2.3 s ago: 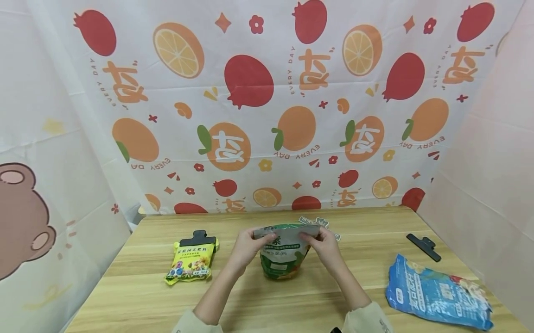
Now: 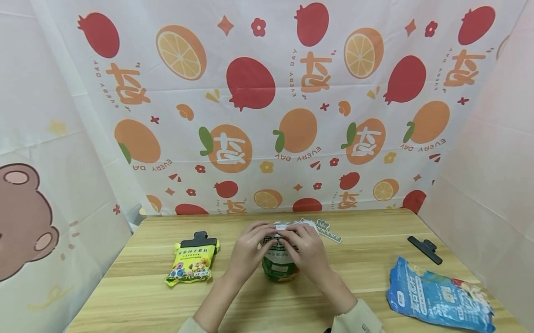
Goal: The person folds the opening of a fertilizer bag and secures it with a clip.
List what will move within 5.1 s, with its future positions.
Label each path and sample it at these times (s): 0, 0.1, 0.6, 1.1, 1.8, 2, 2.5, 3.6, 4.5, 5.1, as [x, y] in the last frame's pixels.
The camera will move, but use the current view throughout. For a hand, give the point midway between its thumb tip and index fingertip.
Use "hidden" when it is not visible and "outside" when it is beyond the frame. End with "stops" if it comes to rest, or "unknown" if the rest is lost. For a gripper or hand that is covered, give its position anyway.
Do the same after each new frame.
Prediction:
left hand: [263, 238] [263, 238] [261, 241] [259, 241] [256, 239] [258, 240] [274, 242] [259, 241] stops
right hand: [265, 238] [265, 238] [266, 239] [273, 240] [284, 240] [284, 240] [279, 242] [286, 238] [278, 236] [275, 239]

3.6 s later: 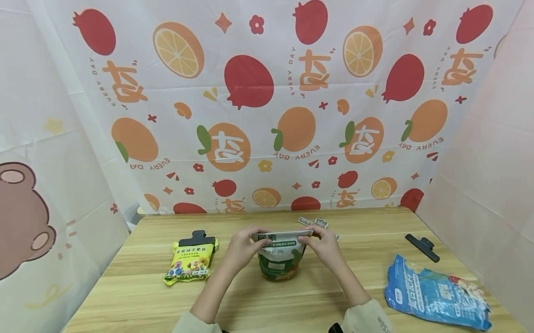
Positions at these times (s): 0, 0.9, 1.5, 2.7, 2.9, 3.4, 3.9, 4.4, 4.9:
right hand: [285, 237] [276, 235] stops

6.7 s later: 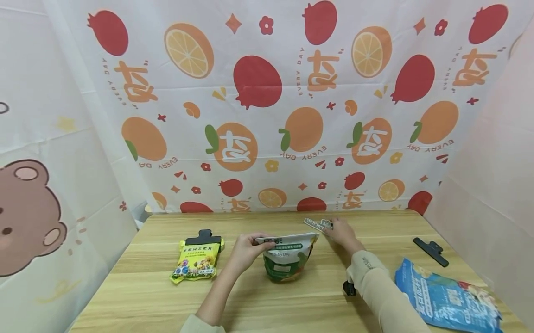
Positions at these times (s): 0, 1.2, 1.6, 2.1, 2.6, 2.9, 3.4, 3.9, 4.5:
white piano-pattern clip: [321, 227] [320, 225] [315, 218] [306, 213] [299, 220] [295, 225] [285, 237] stops
right hand: [313, 226] [310, 223] [305, 217] [298, 212] [291, 219] [287, 225] [275, 233] [272, 236] [268, 235]

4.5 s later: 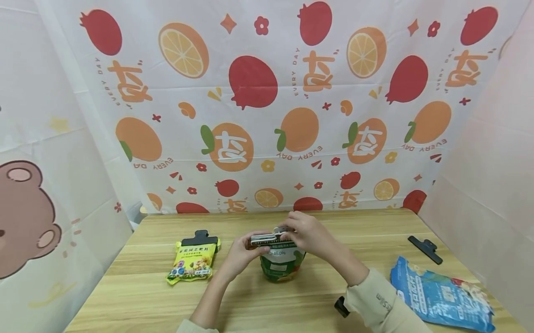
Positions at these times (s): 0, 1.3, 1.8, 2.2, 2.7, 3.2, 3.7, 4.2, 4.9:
green and white fertilizer bag: [282, 258] [283, 258] [283, 257] [283, 257] [283, 256] [281, 251] [279, 242] [279, 241] [278, 249]
white piano-pattern clip: [279, 237] [284, 235] [283, 235] [285, 234] [284, 234] [282, 227] [278, 210] [277, 210] [276, 222]
left hand: [255, 242] [257, 241] [256, 242] [255, 240] [257, 259] [256, 258] [257, 251] [253, 250] [256, 255]
right hand: [265, 236] [293, 235] [294, 235] [293, 239] [282, 255] [280, 252] [277, 250] [276, 251] [274, 257]

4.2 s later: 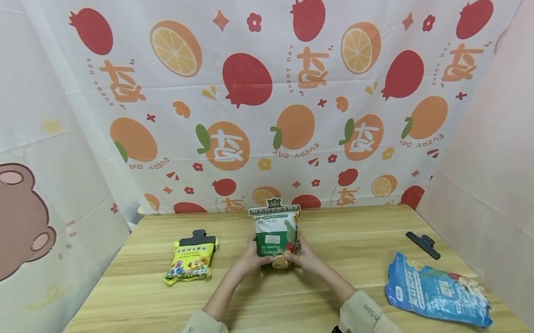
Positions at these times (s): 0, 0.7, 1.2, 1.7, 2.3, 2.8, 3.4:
green and white fertilizer bag: [276, 240] [275, 248] [276, 251] [279, 252] stops
white piano-pattern clip: [275, 208] [274, 220] [275, 225] stops
left hand: [251, 249] [254, 254] [255, 257] [258, 257] stops

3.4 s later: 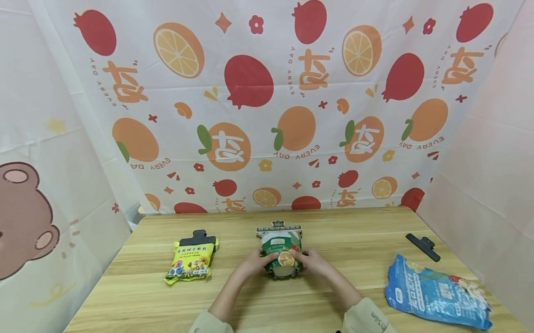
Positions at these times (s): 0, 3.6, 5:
left hand: [261, 258] [377, 305] [377, 307]
right hand: [278, 258] [401, 273] unknown

